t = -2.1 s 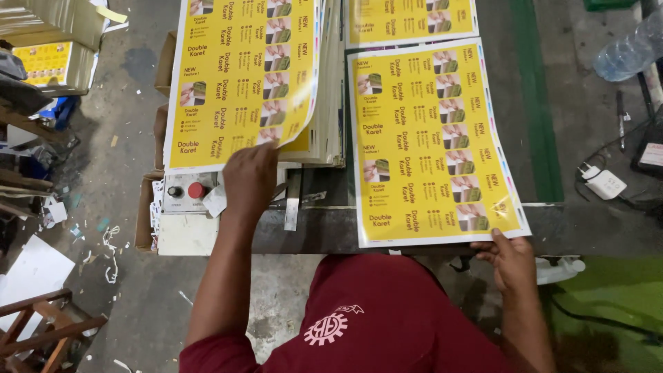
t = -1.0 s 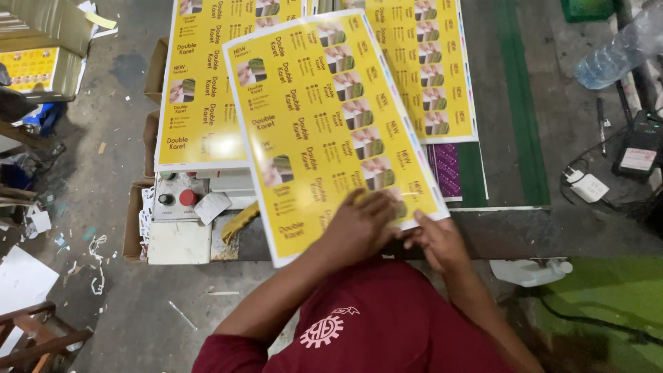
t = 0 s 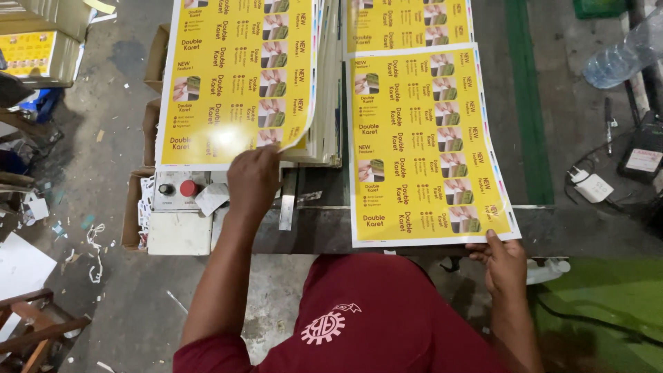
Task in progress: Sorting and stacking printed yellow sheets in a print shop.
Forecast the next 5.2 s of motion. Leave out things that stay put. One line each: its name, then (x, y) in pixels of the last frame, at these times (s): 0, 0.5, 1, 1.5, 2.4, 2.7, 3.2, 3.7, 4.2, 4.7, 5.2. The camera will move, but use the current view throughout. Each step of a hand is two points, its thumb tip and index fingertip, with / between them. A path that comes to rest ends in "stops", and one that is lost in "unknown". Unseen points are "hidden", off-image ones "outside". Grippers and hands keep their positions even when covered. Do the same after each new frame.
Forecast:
yellow printed sheet: (428, 145) (416, 116) (426, 67) (426, 67) (426, 67) (426, 67) (426, 67) (426, 67) (426, 67) hidden hidden
yellow printed sheet: (240, 70) (257, 90) (303, 124) (376, 141) (426, 147) (414, 127) outside stops
yellow printed sheet: hidden (179, 91) (179, 91) (179, 91) (243, 80) (258, 102) (260, 126) (317, 136) (415, 128) (420, 149) (415, 94)
yellow printed sheet: hidden hidden hidden hidden hidden (150, 78) (150, 78) (150, 78) (150, 78) (199, 79) (236, 92)
left hand: (278, 155)/(277, 152) (304, 166)/(302, 165) (380, 210)/(379, 205) (321, 167)/(321, 153) (284, 146)/(280, 143) (309, 172)/(308, 172) (348, 203)/(348, 198) (394, 226)/(395, 209) (303, 168)/(270, 136) (276, 152)/(272, 150) (299, 165)/(297, 164)
right hand: (493, 233)/(490, 232) (477, 196)/(477, 192) (416, 219)/(410, 201) (468, 221)/(465, 216) (497, 239)/(496, 236) (482, 211)/(481, 206) (438, 203)/(436, 198) (430, 200)/(423, 193) (502, 214)/(500, 205) (501, 237)/(499, 230) (483, 173)/(483, 167)

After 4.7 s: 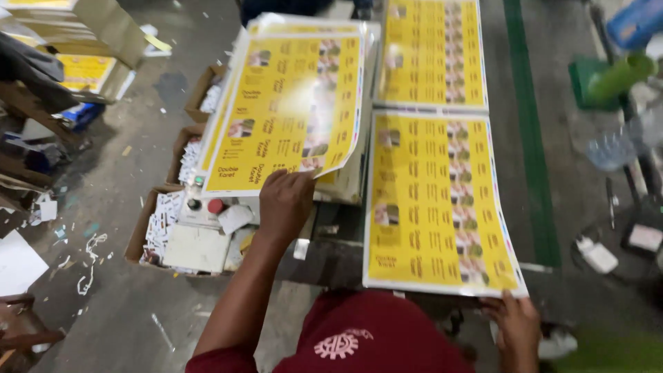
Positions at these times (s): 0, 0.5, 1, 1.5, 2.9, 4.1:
yellow printed sheet: (437, 197) (436, 149) (437, 62) (437, 62) (437, 62) hidden
yellow printed sheet: (290, 109) (311, 124) (357, 159) (422, 176) (435, 75) (435, 75)
yellow printed sheet: hidden (262, 113) (262, 113) (262, 113) (341, 146) (453, 198)
yellow printed sheet: hidden hidden hidden hidden (240, 104) (294, 103)
left hand: (314, 180)/(311, 178) (329, 194)/(327, 194) (395, 243)/(394, 239) (338, 189)/(335, 173) (370, 230)/(370, 226) (313, 182)/(313, 180)
right hand: (506, 294)/(504, 287) (491, 230)/(491, 224) (416, 251)/(411, 238) (485, 264)/(484, 260) (459, 263)/(457, 249) (520, 295)/(519, 293)

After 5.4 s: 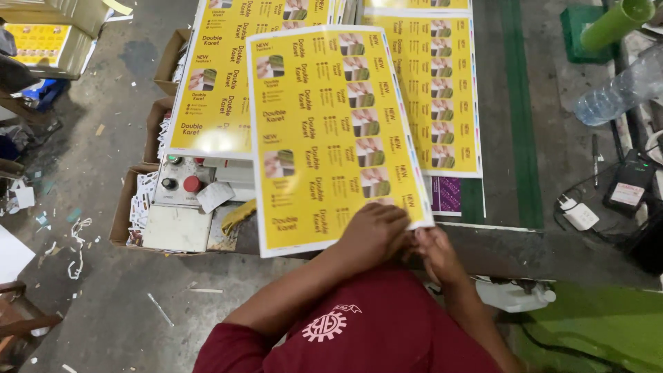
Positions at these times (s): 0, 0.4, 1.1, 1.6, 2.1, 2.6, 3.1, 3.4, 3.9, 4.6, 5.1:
yellow printed sheet: (337, 140) (393, 152) (434, 167) (420, 141) (415, 36) (415, 36) (415, 36) (415, 36) (415, 36) (415, 36) hidden
yellow printed sheet: (223, 73) (223, 73) (276, 69) (276, 85) (280, 116) (344, 154) (421, 157) (430, 168) (419, 162) (420, 33) (420, 33)
yellow printed sheet: hidden hidden hidden (196, 81) (196, 81) (196, 81) (196, 81) (196, 81) (255, 72) (216, 101) (340, 130)
left hand: (410, 232)/(407, 225) (336, 175)/(337, 163) (295, 156)/(293, 154) (314, 169)/(311, 169) (341, 189)/(337, 189) (399, 235)/(394, 230) (309, 155)/(305, 136) (308, 163)/(293, 133) (297, 144)/(288, 154) (325, 183)/(325, 183) (397, 230)/(393, 217)
right hand: (418, 230)/(409, 225) (479, 236)/(477, 234) (497, 262)/(494, 259) (480, 228)/(480, 224) (451, 225)/(451, 212) (429, 229)/(424, 223) (491, 245)/(491, 240) (500, 255)/(498, 250) (479, 240)/(476, 243) (449, 208)/(449, 197) (428, 215)/(426, 210)

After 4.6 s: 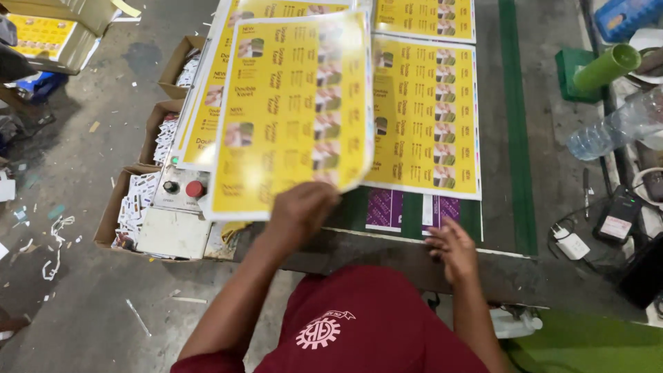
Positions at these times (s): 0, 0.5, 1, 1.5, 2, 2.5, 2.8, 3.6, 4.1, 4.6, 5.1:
yellow printed sheet: (293, 114) (363, 145) (434, 170) (429, 176) (427, 135) (421, 104) (424, 78) (445, 21) (445, 21) (445, 21) hidden
yellow printed sheet: (205, 88) (205, 88) (205, 88) (283, 89) (280, 89) (278, 86) (275, 82) (386, 124) (430, 143) (424, 104) (460, 62)
yellow printed sheet: hidden hidden hidden hidden hidden hidden hidden (269, 75) (269, 75) (273, 74) (337, 131)
left hand: (333, 196)/(333, 196) (399, 246)/(396, 234) (319, 201)/(307, 163) (307, 177)/(301, 179) (303, 184)/(302, 183) (299, 184)/(299, 185) (294, 179)/(295, 178) (367, 206)/(366, 203) (300, 181)/(302, 169) (294, 175)/(295, 175) (386, 219)/(376, 219)
right hand: (446, 228)/(447, 218) (427, 234)/(425, 229) (490, 266)/(488, 264) (476, 270)/(472, 270) (466, 220)/(461, 220) (458, 177)/(460, 172) (460, 148)/(460, 147) (448, 220)/(446, 214) (476, 236)/(476, 232) (460, 188)/(462, 182) (413, 229)/(406, 215)

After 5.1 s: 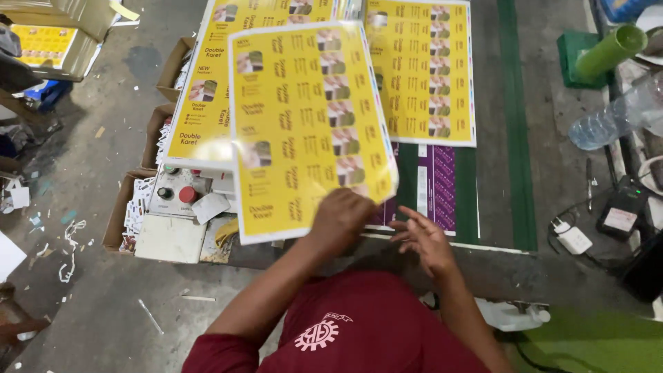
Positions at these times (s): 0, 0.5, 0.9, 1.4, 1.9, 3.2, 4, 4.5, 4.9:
yellow printed sheet: (309, 130) (379, 157) (428, 161) (426, 149) (417, 102) outside outside outside hidden
yellow printed sheet: (209, 83) (209, 83) (209, 83) (261, 78) (264, 74) (341, 116) (410, 117) (410, 56) (395, 18)
left hand: (379, 213)/(370, 213) (335, 195)/(340, 187) (312, 181)/(300, 157) (299, 174)/(299, 172) (296, 177)/(297, 179) (375, 207)/(374, 199) (297, 164)/(295, 159) (292, 162)/(290, 162) (321, 172)/(321, 172)
right hand: (410, 222)/(403, 208) (459, 240)/(455, 238) (503, 250)/(503, 250) (488, 236)/(486, 234) (467, 193)/(467, 189) (424, 201)/(425, 191) (479, 201)/(488, 190) (473, 119)/(480, 114) (417, 191)/(413, 179)

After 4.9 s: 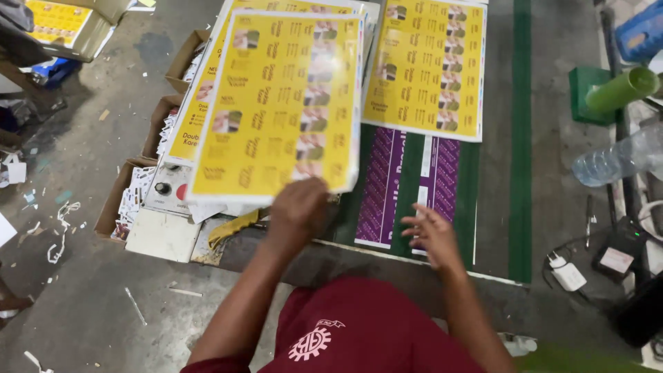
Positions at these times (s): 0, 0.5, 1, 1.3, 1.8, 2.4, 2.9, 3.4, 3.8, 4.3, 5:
yellow printed sheet: (282, 104) (334, 152) (431, 163) (420, 162) (433, 105) (531, 124) (531, 124) (531, 124) (531, 124) (531, 124) hidden
yellow printed sheet: (194, 104) (194, 104) (194, 104) (194, 104) (253, 116) (340, 188) (427, 188) (435, 187) (442, 118) (460, 95) (460, 95)
yellow printed sheet: hidden hidden hidden hidden hidden (230, 116) (230, 116) (295, 100) (298, 102) (346, 158) (449, 184)
left hand: (328, 192)/(328, 191) (363, 240)/(364, 224) (313, 195)/(304, 165) (294, 183)/(300, 174) (292, 187)/(296, 186) (370, 232)/(371, 229) (324, 195)/(330, 191) (305, 183)/(307, 177) (306, 191)/(312, 180) (381, 233)/(384, 223) (324, 201)/(312, 169)
right hand: (421, 217)/(418, 205) (421, 240)/(421, 232) (500, 264)/(504, 258) (490, 255)/(493, 251) (477, 162)/(484, 157) (396, 245)/(396, 216) (473, 265)/(470, 256) (465, 274)/(466, 266) (474, 188)/(475, 184) (405, 252)/(401, 223) (491, 280)/(490, 274)

